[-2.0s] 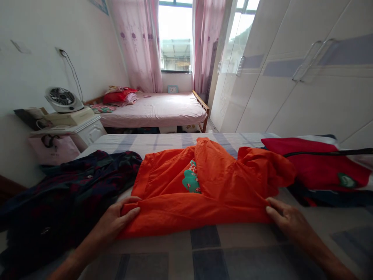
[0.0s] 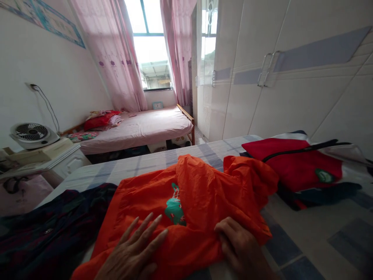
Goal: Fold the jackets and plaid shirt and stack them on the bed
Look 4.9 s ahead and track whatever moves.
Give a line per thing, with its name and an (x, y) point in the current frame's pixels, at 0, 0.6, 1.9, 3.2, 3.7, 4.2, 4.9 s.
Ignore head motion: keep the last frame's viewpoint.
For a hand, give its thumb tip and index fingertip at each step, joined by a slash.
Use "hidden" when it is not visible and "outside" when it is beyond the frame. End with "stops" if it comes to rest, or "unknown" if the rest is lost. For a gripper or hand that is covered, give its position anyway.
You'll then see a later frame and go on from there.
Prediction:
orange hooded jacket: (189, 214) (193, 213) (186, 218) (185, 217) (183, 212) (177, 214) (186, 227)
left hand: (152, 251)/(165, 227) (183, 159)/(182, 160) (129, 246)/(134, 221) (128, 182)/(131, 178) (126, 175)/(130, 177) (118, 186)/(119, 183) (118, 211)/(131, 205)
right hand: (221, 236)/(214, 236) (221, 235)/(216, 239) (235, 223)/(231, 220) (200, 159)/(202, 160) (198, 156)/(197, 160) (200, 157)/(198, 155) (200, 166)/(200, 171)

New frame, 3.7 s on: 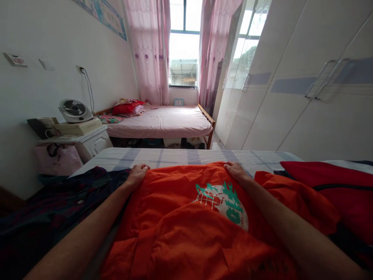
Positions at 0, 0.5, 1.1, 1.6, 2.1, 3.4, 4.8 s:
orange hooded jacket: (201, 222) (202, 225) (214, 244) (214, 241) (208, 243) (207, 244) (208, 238)
left hand: (150, 167)/(152, 170) (146, 177)/(146, 175) (145, 205)/(156, 201) (177, 223)/(172, 199) (175, 222)/(172, 200) (149, 226)/(152, 215) (165, 242)/(166, 212)
right hand: (224, 164)/(221, 167) (233, 166)/(230, 164) (233, 177)/(231, 182) (223, 190)/(228, 194) (228, 189)/(217, 182) (245, 211)/(235, 207) (223, 216)/(218, 195)

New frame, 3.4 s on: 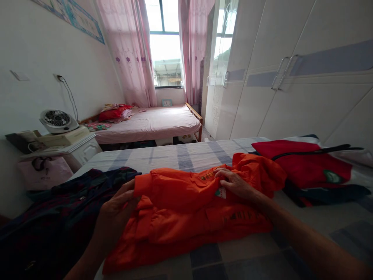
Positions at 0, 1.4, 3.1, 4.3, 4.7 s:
orange hooded jacket: (192, 206) (195, 207) (201, 204) (152, 220) (152, 220)
left hand: (145, 196)/(147, 192) (162, 215)/(160, 194) (210, 207)/(203, 189) outside/(141, 264) (137, 236)/(139, 230)
right hand: (222, 182)/(215, 180) (205, 188)/(202, 174) (278, 183)/(271, 178) (147, 173)/(146, 164) unknown

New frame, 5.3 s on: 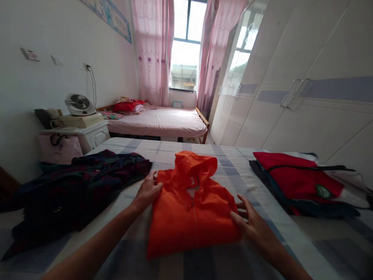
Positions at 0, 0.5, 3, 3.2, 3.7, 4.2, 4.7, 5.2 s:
left hand: (166, 182)/(165, 170) (176, 200)/(179, 193) unknown
right hand: (233, 205)/(234, 190) (215, 191)/(208, 189) (214, 168)/(209, 163) (212, 168)/(206, 161) (201, 161)/(198, 162) (194, 167)/(195, 167) (208, 165)/(204, 166) (198, 177)/(194, 162)

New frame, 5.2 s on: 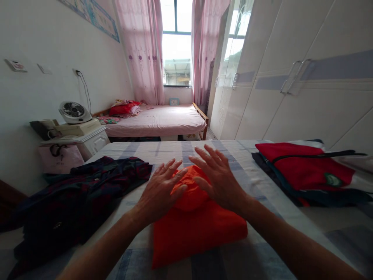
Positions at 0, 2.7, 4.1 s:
dark plaid shirt: (73, 201) (73, 201) (82, 199)
left hand: (181, 185)/(184, 171) (202, 185)/(201, 184) (103, 175)/(108, 176)

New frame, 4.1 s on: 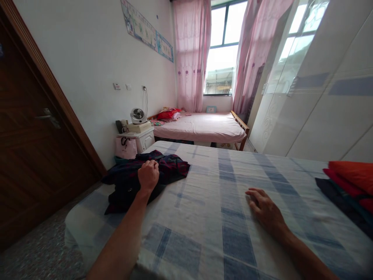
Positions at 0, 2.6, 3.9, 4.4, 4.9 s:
dark plaid shirt: (146, 177) (204, 217) (210, 182) (210, 194) (211, 206)
right hand: (251, 200)/(245, 195) (329, 177)/(322, 177) (279, 202)/(271, 198) unknown

